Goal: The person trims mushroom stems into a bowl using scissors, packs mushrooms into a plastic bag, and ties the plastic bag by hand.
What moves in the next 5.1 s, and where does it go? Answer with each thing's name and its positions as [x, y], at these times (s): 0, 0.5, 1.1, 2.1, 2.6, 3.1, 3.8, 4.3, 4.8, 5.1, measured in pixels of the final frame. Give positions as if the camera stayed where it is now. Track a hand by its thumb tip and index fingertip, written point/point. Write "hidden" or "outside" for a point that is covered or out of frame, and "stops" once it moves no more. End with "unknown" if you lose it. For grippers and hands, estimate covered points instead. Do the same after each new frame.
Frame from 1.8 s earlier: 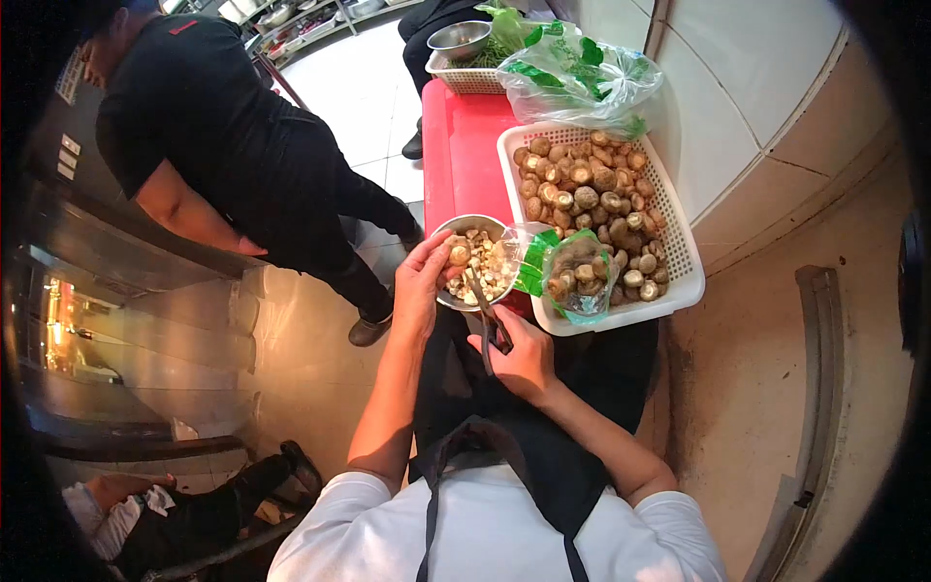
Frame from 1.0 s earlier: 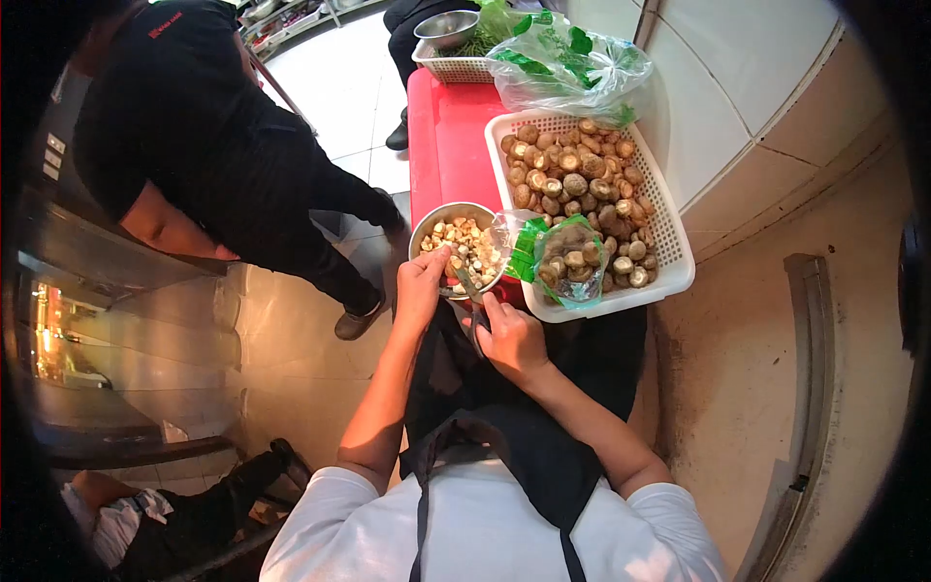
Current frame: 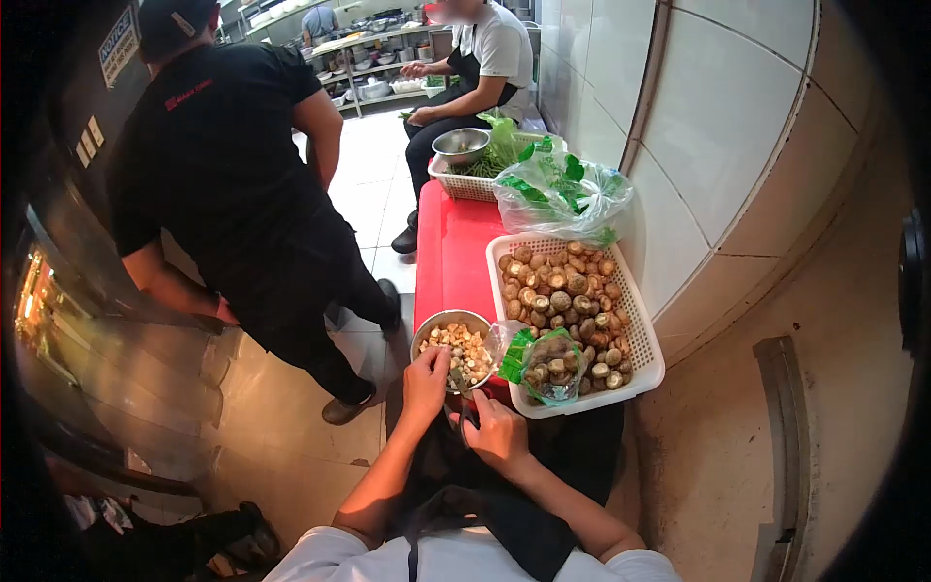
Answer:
black-handled scissors: [465, 397] [466, 400] [474, 407] [482, 455] [487, 459] [485, 458] hidden hidden hidden hidden
small green and clear plastic mushroom bag: [541, 361] [541, 361] [541, 361] [542, 354] [551, 360] [549, 362] [557, 369] stops
brown shiitake mushroom: [449, 361] [456, 361] [429, 347] hidden hidden hidden hidden hidden hidden hidden
left hand: [447, 350]/[445, 359] [452, 351]/[446, 361] [435, 341]/[429, 341] [564, 377]/[566, 367] [552, 374]/[554, 356] [558, 378]/[567, 350] [566, 378]/[574, 353] [575, 369]/[582, 345] [561, 384]/[569, 362] [554, 393]/[561, 373]
right hand: [459, 416]/[477, 393] [461, 416]/[474, 395] [458, 413]/[465, 408] [475, 465]/[475, 441] [479, 469]/[475, 455] [481, 467]/[478, 453] [482, 468]/[498, 463] [487, 465]/[483, 443] [491, 452]/[493, 435] [499, 429]/[500, 432]

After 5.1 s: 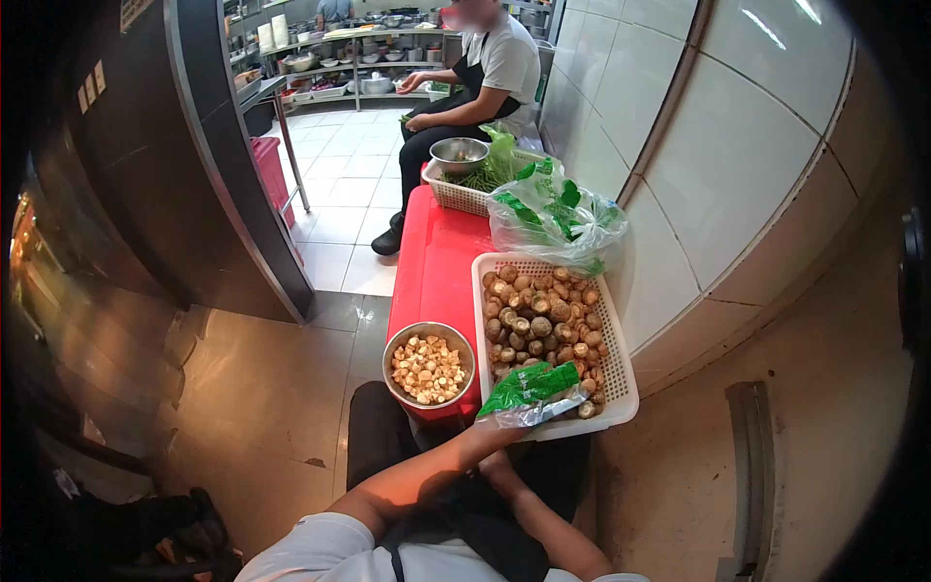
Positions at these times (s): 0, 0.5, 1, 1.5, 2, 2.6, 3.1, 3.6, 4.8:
left hand: [527, 418]/[535, 398] [525, 421]/[533, 403] [524, 424]/[531, 407] [522, 425]/[529, 408] [525, 422]/[531, 406] [546, 406]/[550, 389] [545, 406]/[549, 391] [524, 426]/[527, 413] [528, 423]/[530, 413]
right hand: [467, 448]/[467, 450] [472, 441]/[468, 444] [473, 446]/[470, 446] [473, 447]/[469, 444] [474, 445]/[470, 445] [471, 449]/[468, 448] [485, 441]/[474, 440] stops

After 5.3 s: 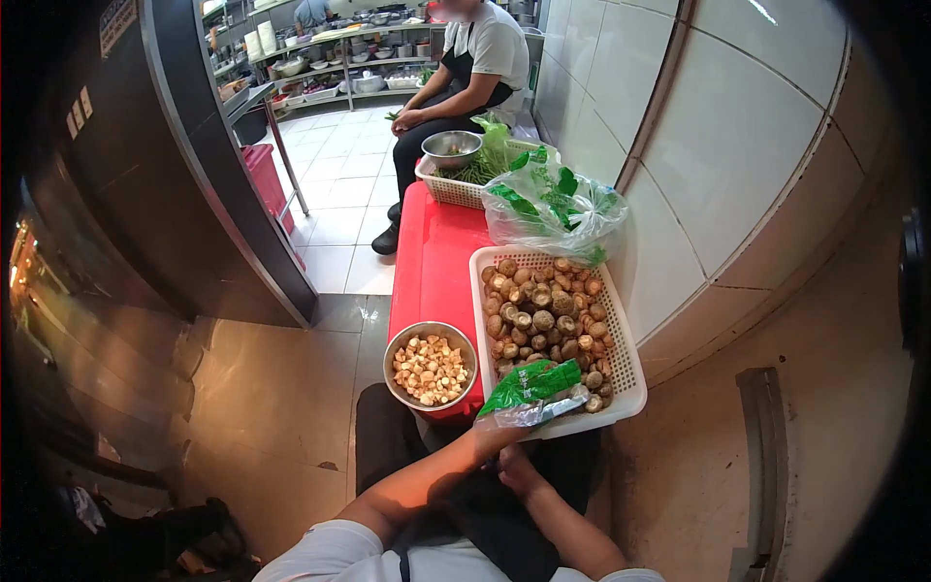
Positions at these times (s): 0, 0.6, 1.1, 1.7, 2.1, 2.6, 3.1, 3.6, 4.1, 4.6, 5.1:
black-handled scissors: hidden hidden hidden hidden hidden [476, 452] [455, 455] [446, 460] [451, 459] [453, 446] [433, 406]
small green and clear plastic mushroom bag: [532, 394] hidden hidden hidden [534, 366] [536, 385] stops
brown shiitake mushroom: hidden hidden hidden hidden hidden [428, 348] [392, 351] [402, 358] [413, 358] [424, 357] [415, 380]
right hand: [489, 439]/[480, 435] [492, 440]/[479, 436] [497, 430]/[479, 434] [493, 442]/[483, 434] [490, 439]/[479, 435] [483, 450]/[469, 455] [451, 483]/[457, 456] [441, 486]/[448, 457] [446, 483]/[454, 454] [446, 476]/[461, 444] [434, 435]/[445, 398]

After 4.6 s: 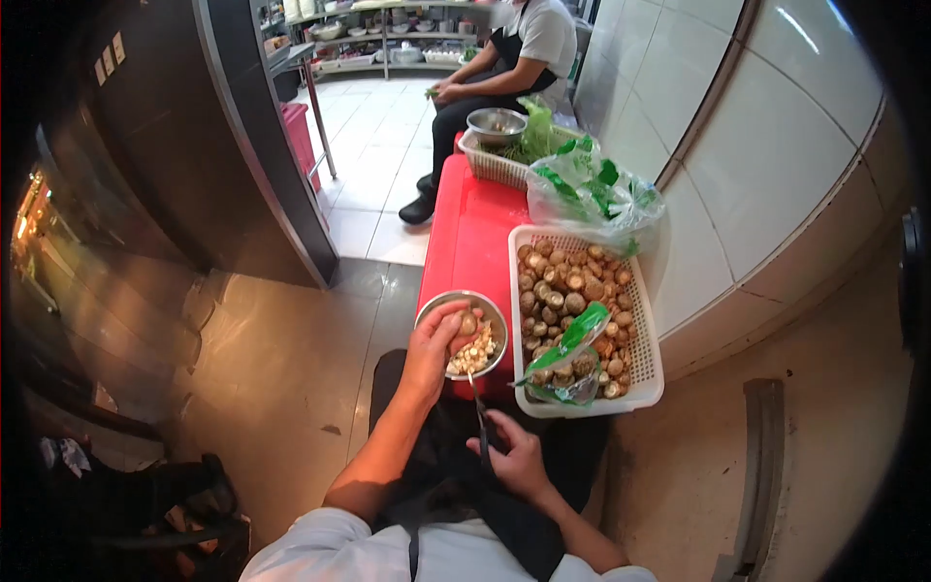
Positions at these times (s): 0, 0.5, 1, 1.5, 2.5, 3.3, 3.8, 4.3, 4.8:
black-handled scissors: [482, 416] [470, 372] [424, 371] [400, 456] [395, 448] [399, 441] stops
brown shiitake mushroom: [465, 323] [453, 346] [427, 348] [409, 448] [409, 438] stops
left hand: [456, 315]/[467, 304] [440, 328]/[459, 319] [411, 331]/[426, 330] [402, 435]/[419, 439] [401, 424]/[419, 429] stops
right hand: [471, 445]/[489, 415] [467, 402]/[484, 366] [530, 386]/[535, 364] [550, 245]/[551, 240] [623, 261]/[600, 263] [717, 368]/[705, 376] [701, 355]/[710, 325] [715, 351]/[698, 362] [700, 343]/[682, 371]

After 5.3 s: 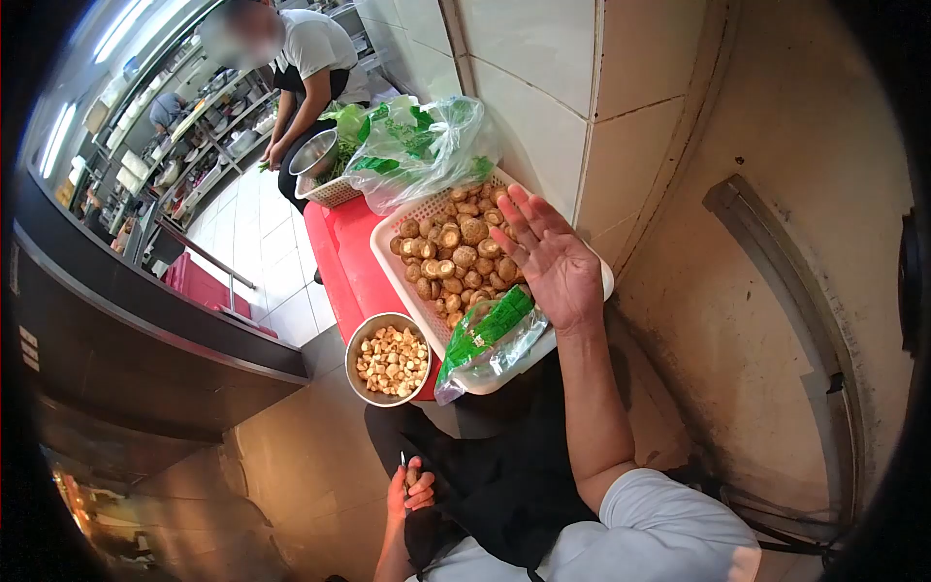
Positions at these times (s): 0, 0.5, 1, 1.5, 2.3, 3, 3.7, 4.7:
black-handled scissors: [404, 480] [403, 480] [405, 487] [405, 494] [405, 495] [405, 493] [405, 494] [366, 408]
brown shiitake mushroom: [413, 476] [412, 476] [413, 475] [412, 476] [411, 476] [412, 476] [411, 476] [336, 380]
left hand: [398, 466]/[413, 461] [397, 466]/[413, 462] [397, 467]/[414, 463] [398, 468]/[415, 464] [397, 467]/[415, 464] [398, 467]/[416, 463] [397, 466]/[415, 463] [343, 376]/[359, 368]
right hand: [560, 225]/[537, 194] [583, 210]/[535, 206] [574, 214]/[570, 251] [571, 215]/[563, 246] [570, 215]/[565, 253] [573, 216]/[563, 246] [606, 235]/[577, 273] [399, 445]/[382, 428]

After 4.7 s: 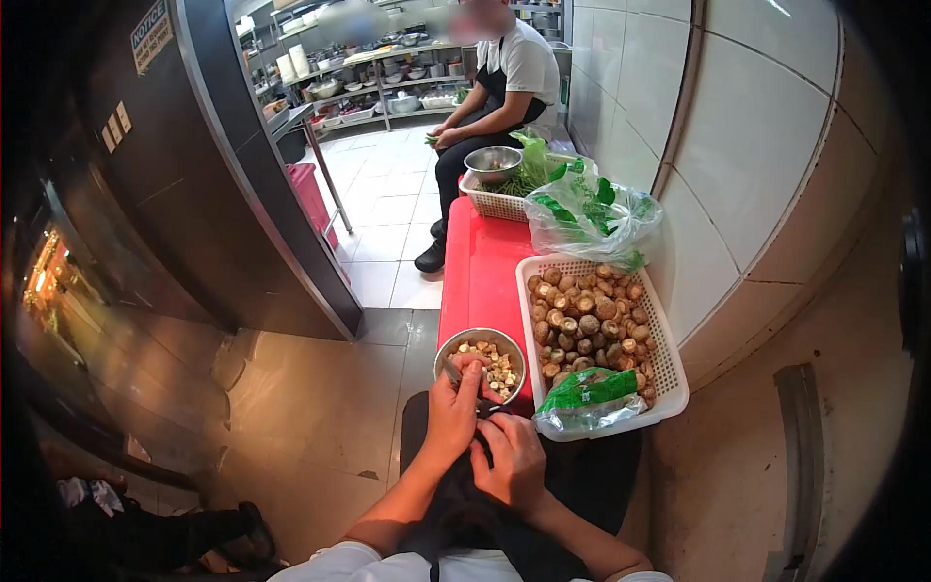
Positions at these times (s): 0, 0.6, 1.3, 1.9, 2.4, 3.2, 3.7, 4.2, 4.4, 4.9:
black-handled scissors: [474, 400] [497, 401] [488, 408] [486, 417] [498, 446] [501, 461] stops
left hand: [474, 364]/[486, 365] [454, 359]/[472, 353] [457, 369]/[469, 355] [465, 367]/[474, 362] [542, 324]/[533, 307] [576, 404]/[582, 399] [581, 393]/[582, 392] [593, 403]/[594, 395] [590, 401]/[603, 387] [583, 405]/[587, 399]
right hand: [478, 444]/[482, 423] [485, 425]/[505, 395] [487, 437]/[505, 405] [477, 429]/[487, 418] [487, 460]/[492, 445] [495, 472]/[502, 455] [498, 472]/[499, 453] [493, 472]/[502, 462] [492, 472]/[496, 455] [488, 471]/[496, 452]

